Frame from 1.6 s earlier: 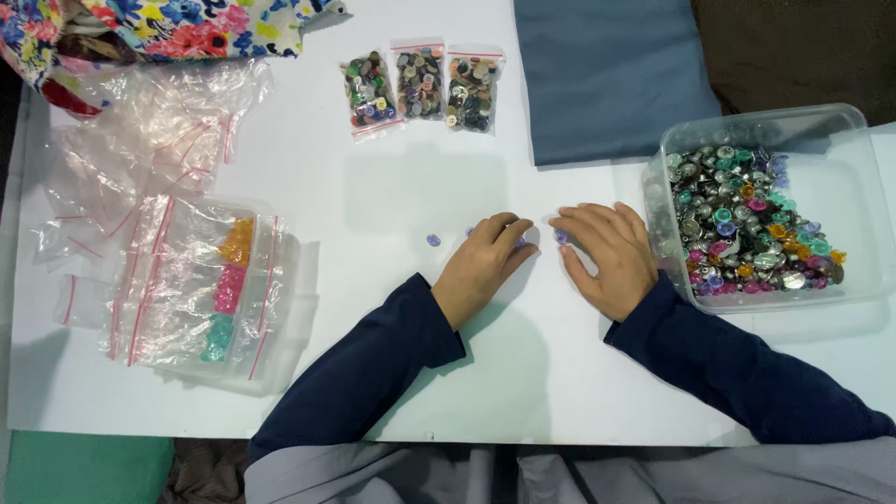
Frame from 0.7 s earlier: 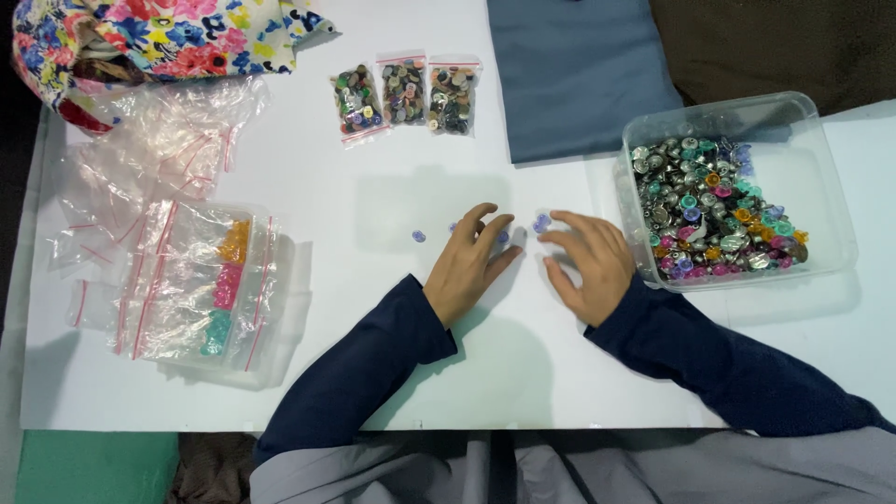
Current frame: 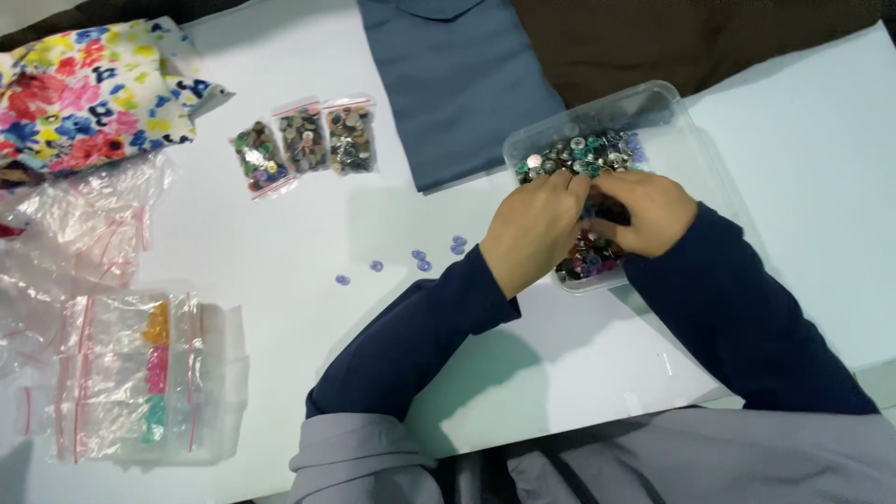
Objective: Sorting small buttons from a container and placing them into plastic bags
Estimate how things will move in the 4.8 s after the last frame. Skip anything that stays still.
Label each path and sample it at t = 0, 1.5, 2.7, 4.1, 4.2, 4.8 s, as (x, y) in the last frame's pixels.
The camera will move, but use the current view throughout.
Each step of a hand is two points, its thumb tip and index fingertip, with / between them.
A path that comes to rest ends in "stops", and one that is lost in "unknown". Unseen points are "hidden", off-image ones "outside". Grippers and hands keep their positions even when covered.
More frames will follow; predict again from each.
left hand: (567, 220)/(574, 192) (552, 210)/(566, 221) (561, 200)/(579, 196) (535, 219)/(527, 217) (492, 232)/(484, 235) (349, 283)/(339, 278)
right hand: (588, 224)/(588, 190) (642, 187)/(621, 163) (621, 195)/(599, 151) (600, 180)/(604, 173) (580, 223)/(569, 212) (415, 328)/(410, 320)

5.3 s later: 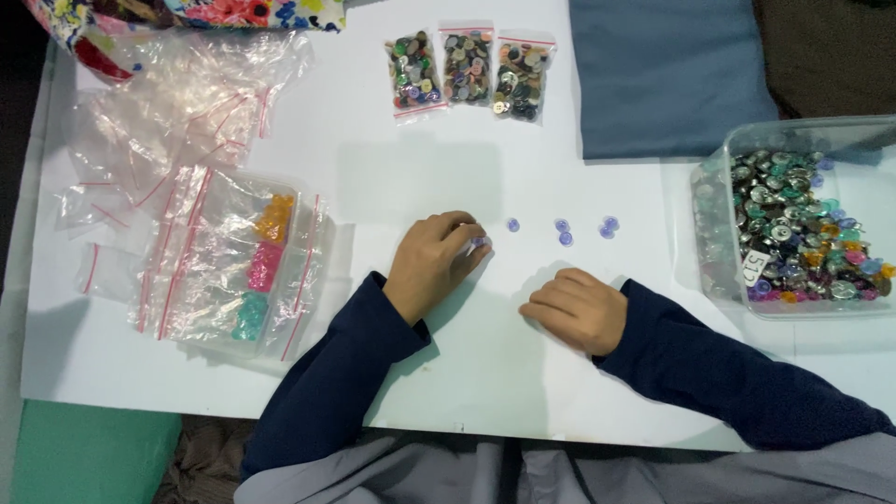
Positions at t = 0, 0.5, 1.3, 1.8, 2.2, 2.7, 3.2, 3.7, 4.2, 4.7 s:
purple button: (519, 287) (494, 244) hidden hidden hidden (490, 241) stops
left hand: (482, 245)/(481, 235) (484, 250)/(487, 234) (484, 251)/(488, 234) (491, 254)/(493, 231) (508, 248)/(513, 235) (769, 252)/(788, 225) (734, 213)/(752, 205) (749, 210)/(815, 176) (772, 219)/(786, 184) (793, 216)/(860, 176)
right hand: (531, 315)/(524, 309) (504, 262)/(500, 255) (512, 253)/(506, 233) (511, 268)/(508, 234) (559, 304)/(553, 278) (782, 253)/(808, 188) (759, 248)/(763, 191) (825, 215)/(833, 184) (876, 206)/(844, 178) (827, 221)/(810, 184)

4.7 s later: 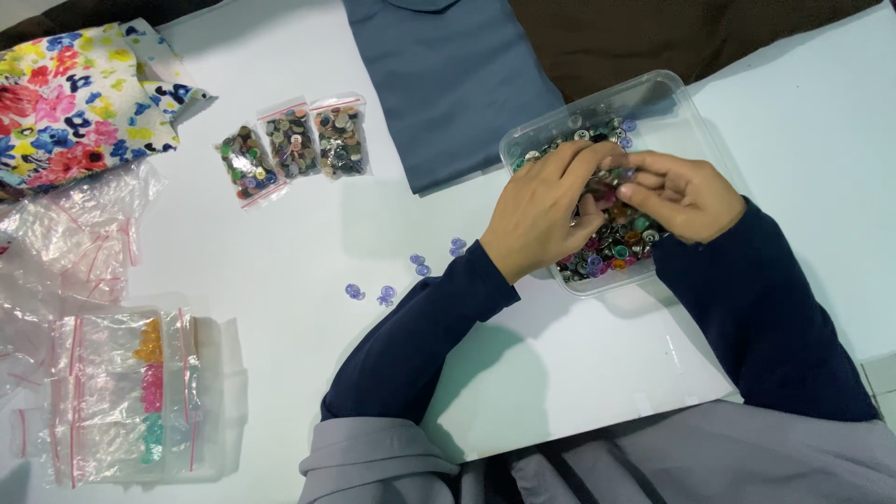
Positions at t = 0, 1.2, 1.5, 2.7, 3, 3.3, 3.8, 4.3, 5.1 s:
pile of empty clear zip bags: (70, 231) (70, 231) (70, 231) (70, 231) (70, 231) (70, 231) (70, 231) (70, 231) (87, 258)
purple button: hidden hidden hidden (523, 234) (341, 278) (293, 314) (310, 310) (312, 301) (312, 301)
left hand: (583, 199)/(613, 151) (577, 208)/(566, 210) (579, 209)/(571, 206) (532, 234)/(524, 230) (345, 277)/(338, 271) (303, 314)/(296, 303) (320, 316)/(305, 300) (239, 293)/(194, 272) (244, 298)/(189, 281)
right hand: (623, 190)/(602, 160) (642, 163)/(616, 120) (631, 174)/(613, 134) (570, 240)/(578, 232) (479, 302)/(461, 294) (352, 325)/(341, 317) (324, 311)/(314, 301) (204, 281)/(166, 244) (138, 290)/(77, 258)

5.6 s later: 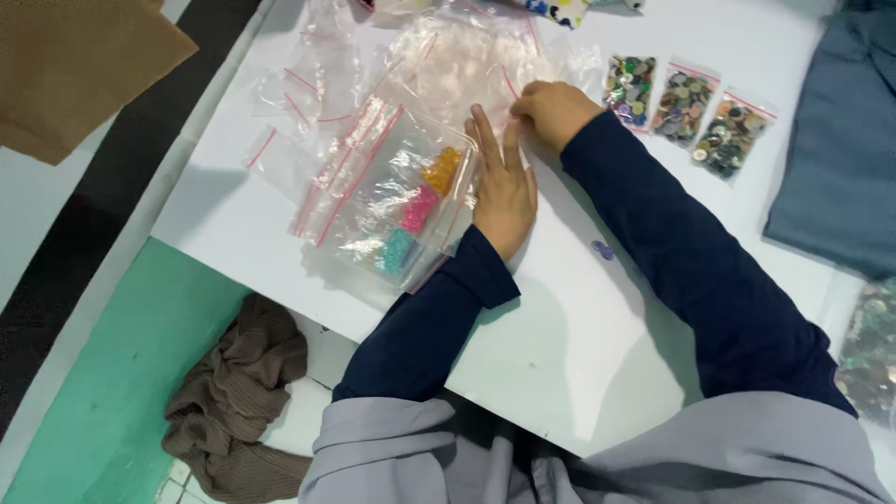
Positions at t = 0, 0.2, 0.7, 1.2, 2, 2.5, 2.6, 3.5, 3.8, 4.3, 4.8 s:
small clear zip bag: hidden hidden hidden hidden hidden (570, 203) (576, 198) (649, 343) (646, 330) (633, 318) (636, 315)
pile of empty clear zip bags: (469, 67) (481, 77) (497, 91) stops
left hand: (523, 168)/(510, 118) (545, 168)/(531, 120) (569, 185)/(585, 167) (611, 204)/(609, 205) (561, 199)/(558, 187) (569, 209)/(573, 197) (579, 186)/(589, 176) (656, 338)/(665, 329) (659, 306)/(662, 299) (646, 304)/(633, 288) (649, 305)/(627, 289)
right hand: (525, 117)/(517, 121) (553, 152)/(542, 148) (617, 189)/(616, 145) (642, 204)/(632, 184) (649, 207)/(650, 171) (643, 208)/(643, 173) (655, 202)/(653, 163) (666, 337)/(665, 331) (663, 315)/(673, 308) (660, 307)/(663, 307) (650, 313)/(651, 302)

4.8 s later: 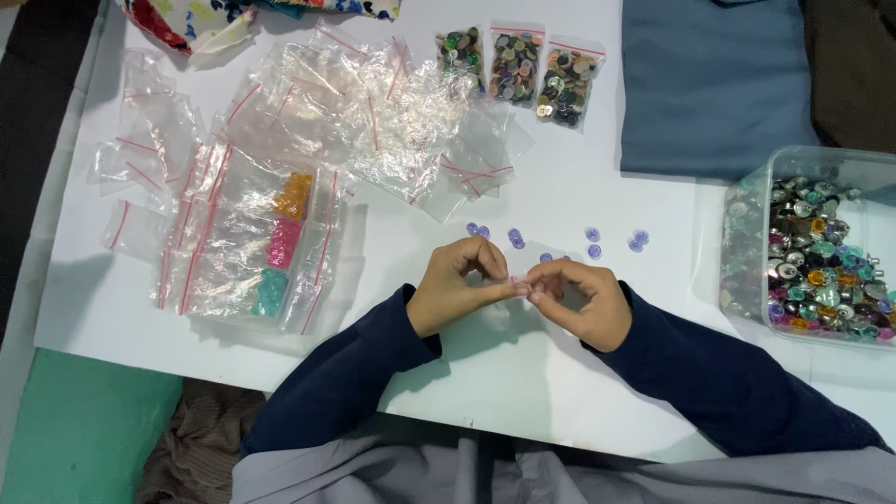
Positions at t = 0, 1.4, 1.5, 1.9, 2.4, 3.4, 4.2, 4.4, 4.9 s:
small clear zip bag: (515, 302) (488, 251) (493, 253) (512, 273) (465, 230) (515, 272) (445, 219) (456, 224) (493, 261)
purple button: (472, 228) (472, 228) (472, 228) (472, 228) (472, 228) (472, 228) (478, 242) (480, 246) (545, 260)
purple button: (515, 238) (515, 238) (515, 238) (515, 238) (523, 247) (541, 269) hidden hidden hidden
left hand: (522, 289)/(499, 279) (488, 236)/(511, 213) (493, 240)/(514, 218) (515, 280)/(536, 241) (458, 220)/(477, 188) (511, 285)/(529, 239) (409, 191)/(456, 169) (436, 196)/(467, 174) (485, 234)/(512, 224)
right hand: (531, 295)/(527, 284) (554, 279)/(539, 265) (547, 277)/(537, 267) (545, 271)/(543, 254) (523, 257)/(504, 233) (546, 272)/(544, 261) (471, 258)/(466, 242) (485, 264)/(477, 253) (553, 274)/(541, 273)

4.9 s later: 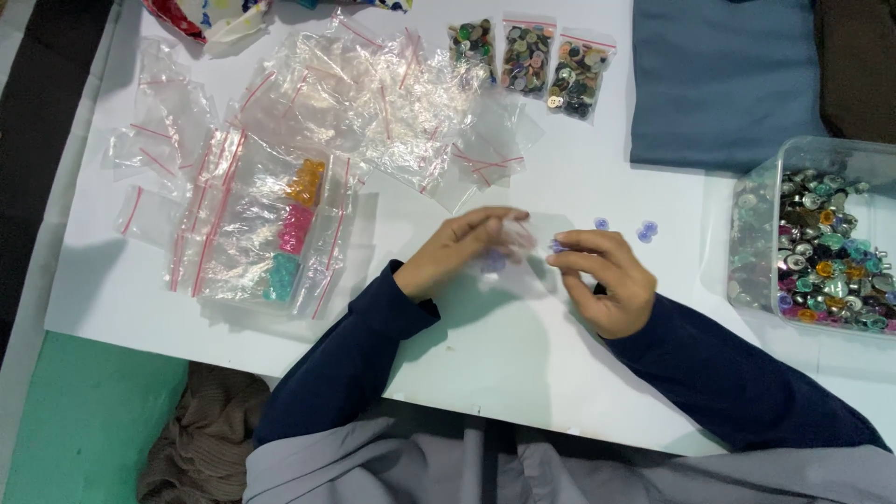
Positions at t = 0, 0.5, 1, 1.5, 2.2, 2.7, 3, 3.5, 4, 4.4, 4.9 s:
small clear zip bag: (504, 248) (517, 266) (498, 225) (524, 254) (554, 225) (579, 234) (591, 255) (587, 233) (580, 234) (612, 269) (603, 245)
purple button: (601, 224) (601, 224) (601, 224) (601, 224) (601, 224) (623, 242) (631, 249) hidden hidden hidden hidden
purple button: (650, 228) (650, 228) (650, 228) (650, 228) (650, 228) (650, 228) (650, 228) (650, 228) (638, 232) (657, 254) hidden
purple button: (556, 246) (531, 261) hidden hidden hidden hidden hidden hidden hidden hidden hidden
left hand: (497, 220)/(523, 212) (518, 251)/(544, 237) (479, 224)/(511, 192) (509, 230)/(540, 214) (542, 181)/(581, 200) (580, 193)/(610, 208) (604, 227)/(621, 227) (582, 187)/(622, 189) (578, 203)/(599, 201) (620, 267)/(631, 244) (589, 218)/(622, 216)
right hand: (563, 261)/(551, 260) (543, 269)/(540, 264) (597, 250)/(588, 241) (600, 254)/(587, 245) (618, 262)/(609, 253) (643, 249)/(638, 240) (648, 253)/(664, 245) (667, 246)/(663, 221) (640, 235)/(639, 225) (655, 261)/(669, 249) (659, 259)/(651, 234)

